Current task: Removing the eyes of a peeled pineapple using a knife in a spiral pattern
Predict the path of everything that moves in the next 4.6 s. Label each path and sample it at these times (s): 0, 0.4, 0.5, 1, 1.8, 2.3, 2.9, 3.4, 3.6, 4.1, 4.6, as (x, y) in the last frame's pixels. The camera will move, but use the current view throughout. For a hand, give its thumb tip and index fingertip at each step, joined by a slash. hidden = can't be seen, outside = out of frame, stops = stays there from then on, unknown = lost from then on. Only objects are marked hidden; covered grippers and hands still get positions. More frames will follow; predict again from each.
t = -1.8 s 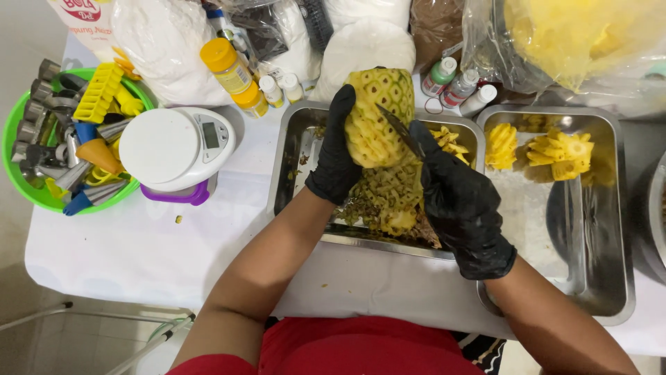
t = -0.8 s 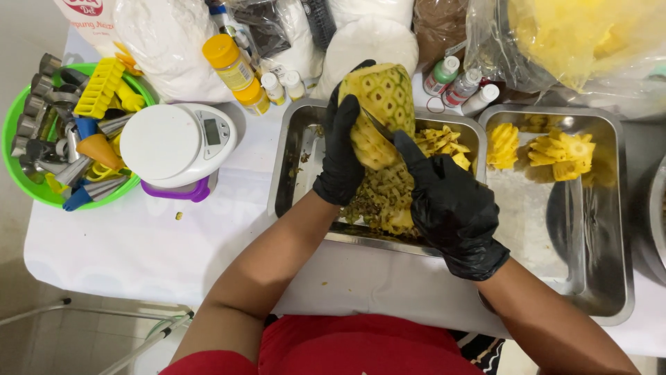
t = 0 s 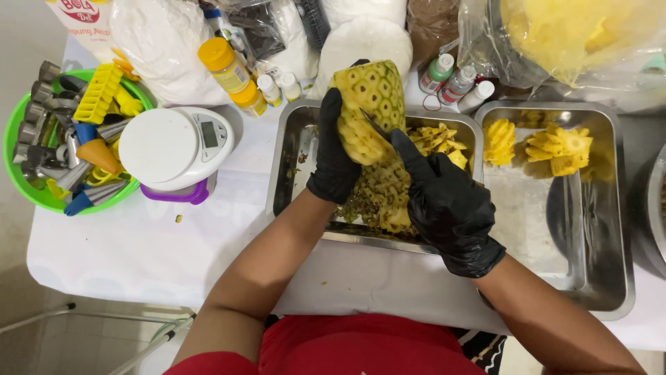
peeled pineapple: (369, 111) (375, 116) (372, 114) (373, 113) (377, 118) (377, 118) (383, 122) (385, 124) (382, 122) (388, 122) (394, 126)
kitchen knife: (383, 132) (380, 128) (383, 132) (388, 128) (404, 131) (400, 129) (399, 130) (403, 134) (408, 133) (434, 124) (440, 130)
left hand: (333, 102)/(347, 85) (340, 100)/(361, 72) (338, 100)/(359, 74) (333, 89)/(358, 78) (335, 95)/(354, 89) (339, 95)/(368, 82) (352, 84)/(380, 85) (358, 95)/(401, 92) (353, 91)/(389, 87) (374, 97)/(369, 72) (388, 105)/(379, 76)
right hand: (441, 168)/(406, 131) (437, 166)/(401, 131) (437, 167)/(404, 134) (420, 163)/(413, 140) (459, 152)/(427, 130) (451, 170)/(422, 145) (430, 173)/(421, 141) (428, 167)/(421, 116) (424, 161)/(428, 116) (402, 162)/(424, 140) (399, 163)/(452, 140)

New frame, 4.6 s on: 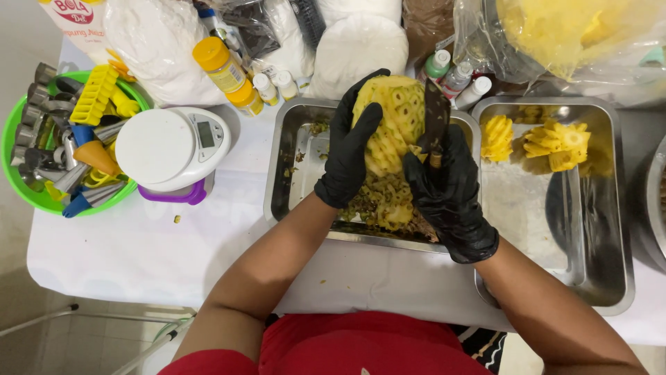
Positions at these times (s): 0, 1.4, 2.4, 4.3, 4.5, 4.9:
peeled pineapple: (389, 123) (361, 106) (371, 115) stops
kitchen knife: (436, 126) (385, 140) (379, 133) (387, 132) (391, 132) (439, 127)
left hand: (383, 102)/(374, 72) (316, 76)/(360, 71) (333, 96)/(374, 75) (342, 86)/(387, 78) (342, 87)/(389, 77) (342, 77)/(378, 80)
right hand: (396, 160)/(449, 136) (406, 171)/(408, 146) (399, 170)/(404, 137) (421, 165)/(397, 126) (410, 172)/(420, 114) (393, 172)/(436, 129)

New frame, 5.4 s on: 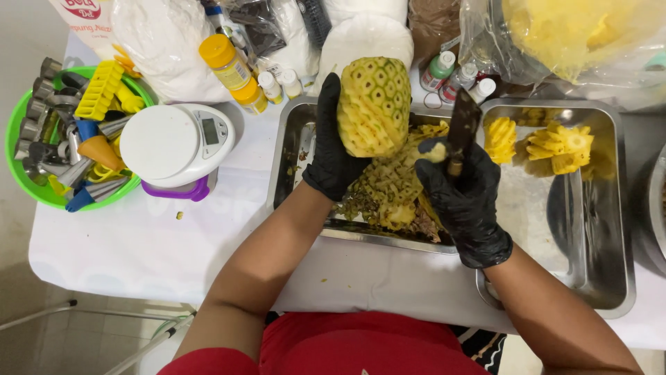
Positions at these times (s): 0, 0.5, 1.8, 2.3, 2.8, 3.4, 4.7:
kitchen knife: (462, 131) (389, 137) (443, 102) (379, 134) (381, 141) (376, 141) (387, 128)
left hand: (332, 78)/(373, 75) (325, 89)/(364, 67) (330, 81)/(377, 70) (330, 83)/(387, 73) (331, 87)/(382, 68) (326, 85)/(383, 73) (336, 72)/(385, 72)
right hand: (415, 160)/(436, 143) (412, 164)/(415, 137) (408, 159)/(422, 128) (409, 165)/(409, 130) (410, 168)/(408, 133) (400, 167)/(403, 137) (401, 162)/(408, 135)

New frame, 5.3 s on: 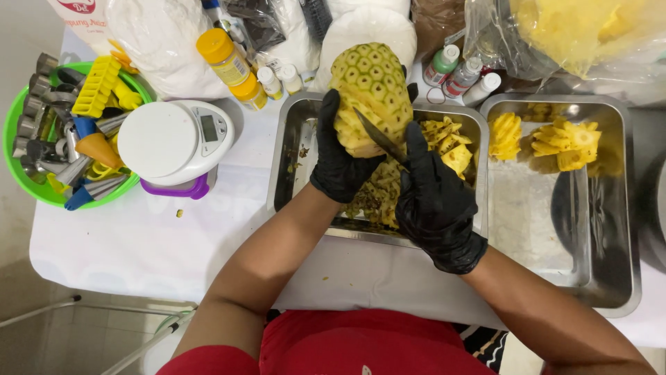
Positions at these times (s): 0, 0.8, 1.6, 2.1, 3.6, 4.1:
peeled pineapple: (371, 99) (377, 102) (372, 103) (382, 109) stops
kitchen knife: (383, 139) (382, 135) (417, 132) (406, 136) (401, 141) (400, 138)
left hand: (327, 81)/(376, 68) (335, 97)/(374, 69) (331, 94)/(366, 74) (349, 97)/(387, 78) (345, 97)/(381, 72) (346, 100)/(369, 81)
right hand: (403, 168)/(409, 142) (413, 166)/(423, 135) (435, 169)/(422, 152) (429, 168)/(425, 158) (420, 178)/(422, 166) (423, 174)/(421, 162)

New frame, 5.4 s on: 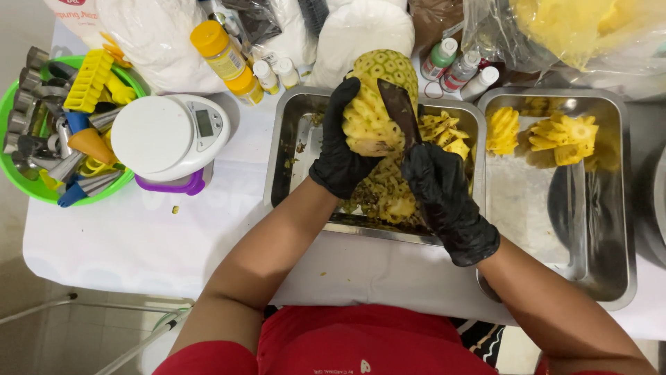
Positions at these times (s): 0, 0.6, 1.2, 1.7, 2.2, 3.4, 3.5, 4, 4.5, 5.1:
kitchen knife: (401, 117) (411, 112) (455, 101) (463, 101) (489, 107) (410, 100) (409, 104) (405, 106) (393, 105) (395, 121)
left hand: (348, 108)/(356, 90) (344, 84)/(367, 79) (342, 78)/(359, 69) (362, 87)/(339, 63) (363, 89)/(355, 70) (348, 82)/(391, 66) (347, 91)/(388, 66) (335, 86)/(381, 68) (343, 88)/(387, 69) (343, 86)/(381, 65)
right hand: (418, 163)/(427, 152) (421, 163)/(414, 164) (431, 148)/(421, 165) (400, 150)/(432, 128) (435, 145)/(444, 118) (420, 157)/(432, 130) (419, 158)/(430, 131) (409, 155)/(416, 133) (401, 145)/(407, 116) (395, 148)/(403, 122)

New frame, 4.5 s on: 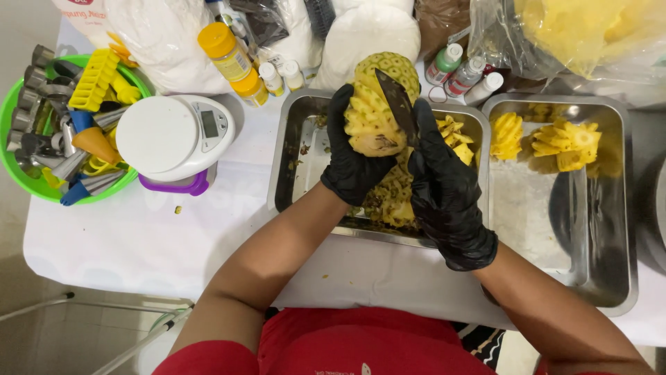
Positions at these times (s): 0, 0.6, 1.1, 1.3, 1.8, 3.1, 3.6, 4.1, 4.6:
peeled pineapple: (381, 104) (383, 105) (379, 100) (380, 101) (392, 105) (395, 99) (399, 109) (404, 122) (407, 123)
kitchen knife: (400, 109) (401, 125) (399, 115) (427, 107) (464, 110) (465, 107) (469, 109) (487, 85) (497, 116)
left hand: (348, 91)/(392, 74) (348, 89)/(387, 69) (343, 87)/(376, 69) (351, 89)/(379, 69) (356, 89)/(364, 73) (357, 70)/(399, 68) (355, 73)/(402, 68) (395, 95)/(400, 73) (404, 112)/(395, 80)
right hand: (407, 149)/(413, 120) (400, 152)/(409, 127) (415, 160)/(422, 114) (410, 155)/(436, 115) (408, 147)/(439, 138) (415, 151)/(455, 119) (412, 139)/(448, 110) (450, 138)/(457, 125) (436, 158)/(465, 124)

